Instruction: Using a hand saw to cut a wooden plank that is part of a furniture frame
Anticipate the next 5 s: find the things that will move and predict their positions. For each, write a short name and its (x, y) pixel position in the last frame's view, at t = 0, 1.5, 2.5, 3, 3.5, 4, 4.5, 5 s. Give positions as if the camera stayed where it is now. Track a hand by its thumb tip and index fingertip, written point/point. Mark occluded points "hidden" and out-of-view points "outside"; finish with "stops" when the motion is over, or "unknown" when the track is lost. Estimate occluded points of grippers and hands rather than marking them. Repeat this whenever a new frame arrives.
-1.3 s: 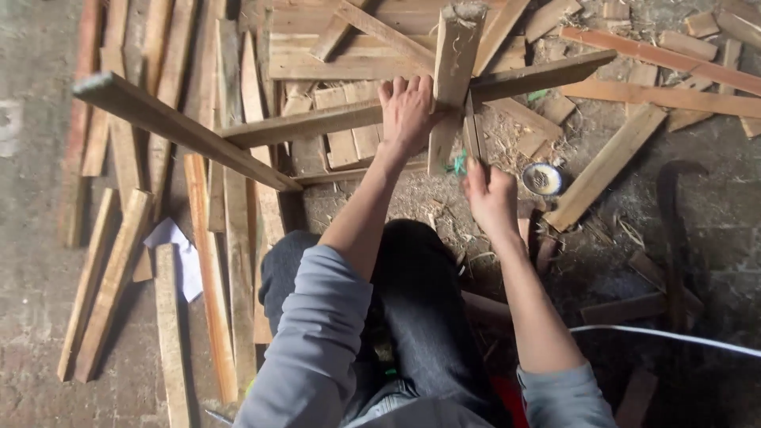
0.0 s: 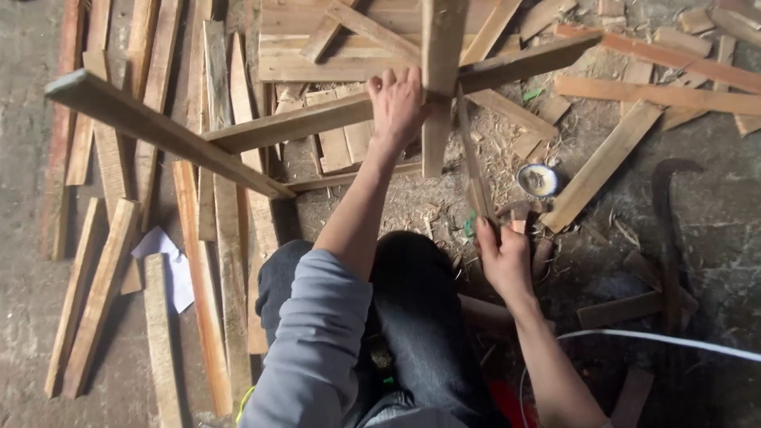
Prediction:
hand saw with wooden handle and green twine: (474, 184) (463, 168) (461, 180) (464, 151) (462, 182) (463, 159) (463, 153) (461, 149)
left hand: (435, 111)/(415, 88) (436, 116)/(408, 93) (429, 115)/(409, 88) (446, 117)/(416, 96) (433, 128)/(416, 103) (432, 131)/(416, 106) (444, 125)/(417, 103) (439, 120)/(414, 97)
right hand: (477, 227)/(474, 245) (466, 208)/(464, 225) (464, 212)/(461, 224) (464, 190)/(463, 207) (462, 205)/(463, 226) (463, 193)/(463, 225) (465, 187)/(461, 208) (462, 182)/(458, 203)

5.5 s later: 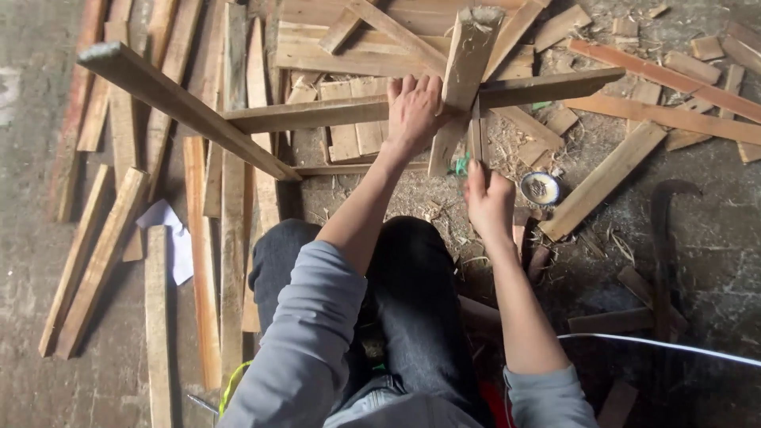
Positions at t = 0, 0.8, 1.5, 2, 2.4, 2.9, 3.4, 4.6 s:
hand saw with wooden handle and green twine: (477, 136) (486, 188) (485, 146) (476, 186) (480, 161) (485, 144) (479, 160) (485, 189)
left hand: (452, 122)/(433, 99) (452, 122)/(438, 97) (450, 127)/(438, 101) (451, 127)/(436, 102) (459, 133)/(442, 112) (460, 128)/(447, 102) stops
right hand: (471, 175)/(465, 198) (475, 221)/(479, 249) (476, 180)/(470, 209) (470, 212)/(468, 237) (477, 185)/(467, 213) (482, 178)/(471, 203) (477, 194)/(469, 220) (479, 221)/(476, 247)

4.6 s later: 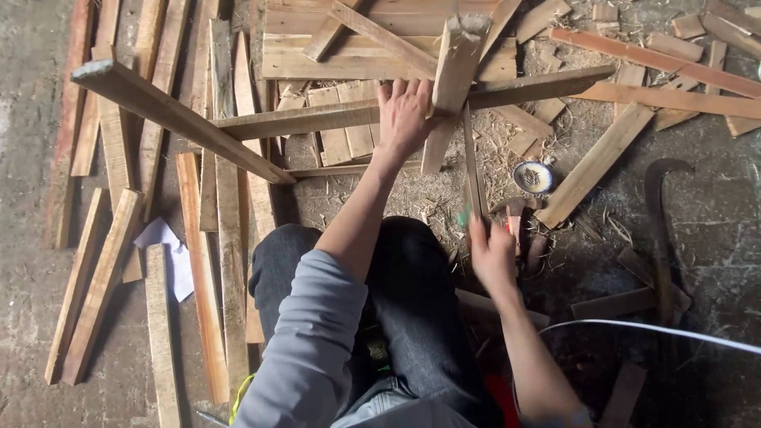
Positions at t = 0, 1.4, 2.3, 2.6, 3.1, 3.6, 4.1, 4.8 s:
right hand: (470, 216)/(469, 243) (469, 229)/(471, 256) (469, 218)/(463, 246) (458, 239)/(461, 242) (461, 237)/(463, 242) (460, 239)/(460, 245) (461, 233)/(460, 241) (462, 221)/(459, 229)

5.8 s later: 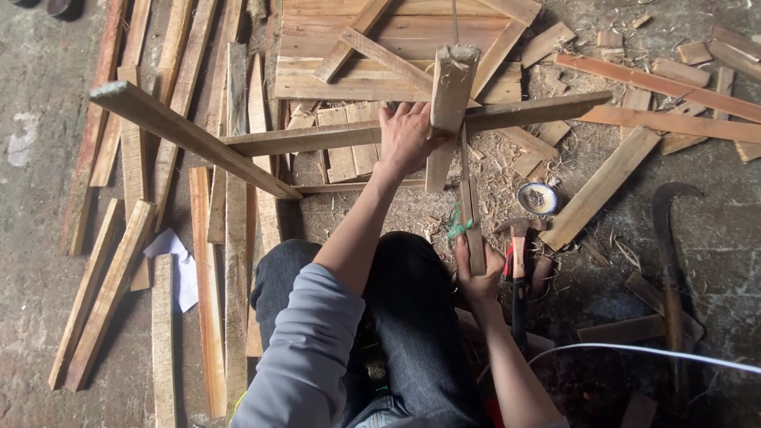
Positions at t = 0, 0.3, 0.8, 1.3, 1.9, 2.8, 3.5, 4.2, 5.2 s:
hand saw with wooden handle and green twine: (468, 194) (471, 188) (471, 193) (472, 196) (473, 215) (475, 211) (468, 176) (471, 182) (474, 172)
right hand: (457, 236)/(458, 248) (458, 234)/(459, 249) (457, 237)/(456, 246) (456, 244)/(462, 258) (460, 258)/(468, 279) (461, 256)/(464, 262) (456, 218)/(459, 228) (457, 231)/(459, 242) (458, 213)/(457, 228)

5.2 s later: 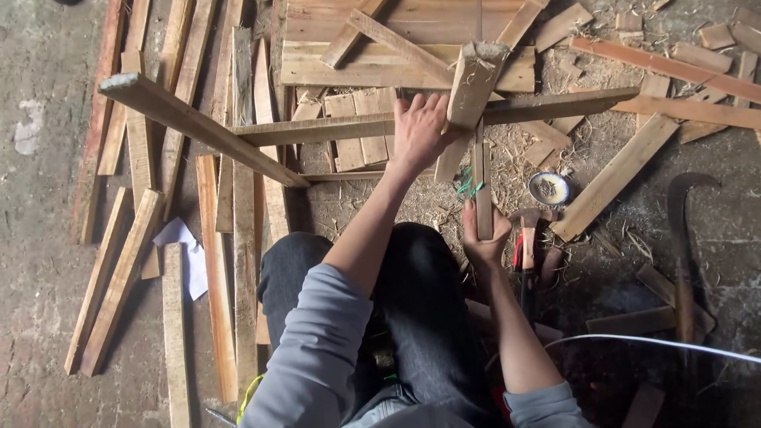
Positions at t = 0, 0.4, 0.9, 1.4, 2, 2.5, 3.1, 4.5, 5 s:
hand saw with wooden handle and green twine: (482, 162) (481, 161) (481, 158) (477, 159) (479, 159) (481, 159) (475, 186) (477, 158) (476, 194)
right hand: (465, 203)/(464, 218) (465, 201)/(464, 217) (467, 200)/(465, 214) (466, 203)/(464, 216) (466, 203)/(465, 214) (468, 202)/(464, 214) (475, 233)/(469, 246) (475, 205)/(465, 221) (471, 238)/(470, 246)

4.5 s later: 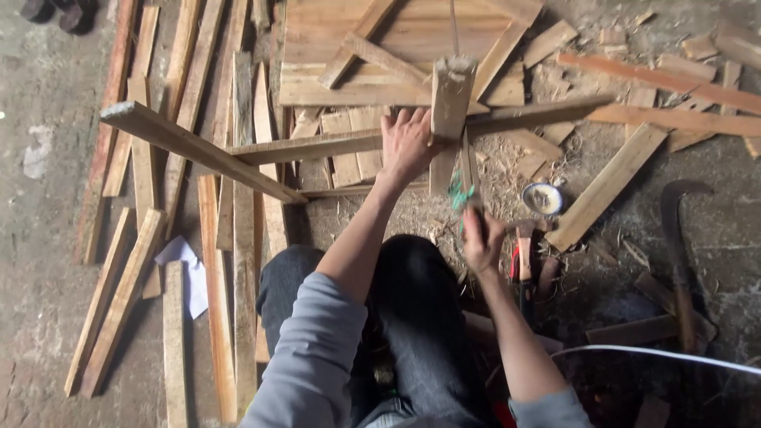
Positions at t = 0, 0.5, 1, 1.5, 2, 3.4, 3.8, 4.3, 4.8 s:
hand saw with wooden handle and green twine: (467, 169) (468, 204) (473, 157) (476, 237) (472, 230) (489, 176) (524, 175) (504, 199) (489, 210)
right hand: (467, 215)/(458, 230) (465, 247)/(464, 255) (471, 208)/(464, 228) (482, 284)/(472, 286) (478, 274)/(474, 276) (495, 234)/(486, 254) (527, 239)/(515, 255) (506, 257)/(495, 272) (494, 264)/(487, 281)

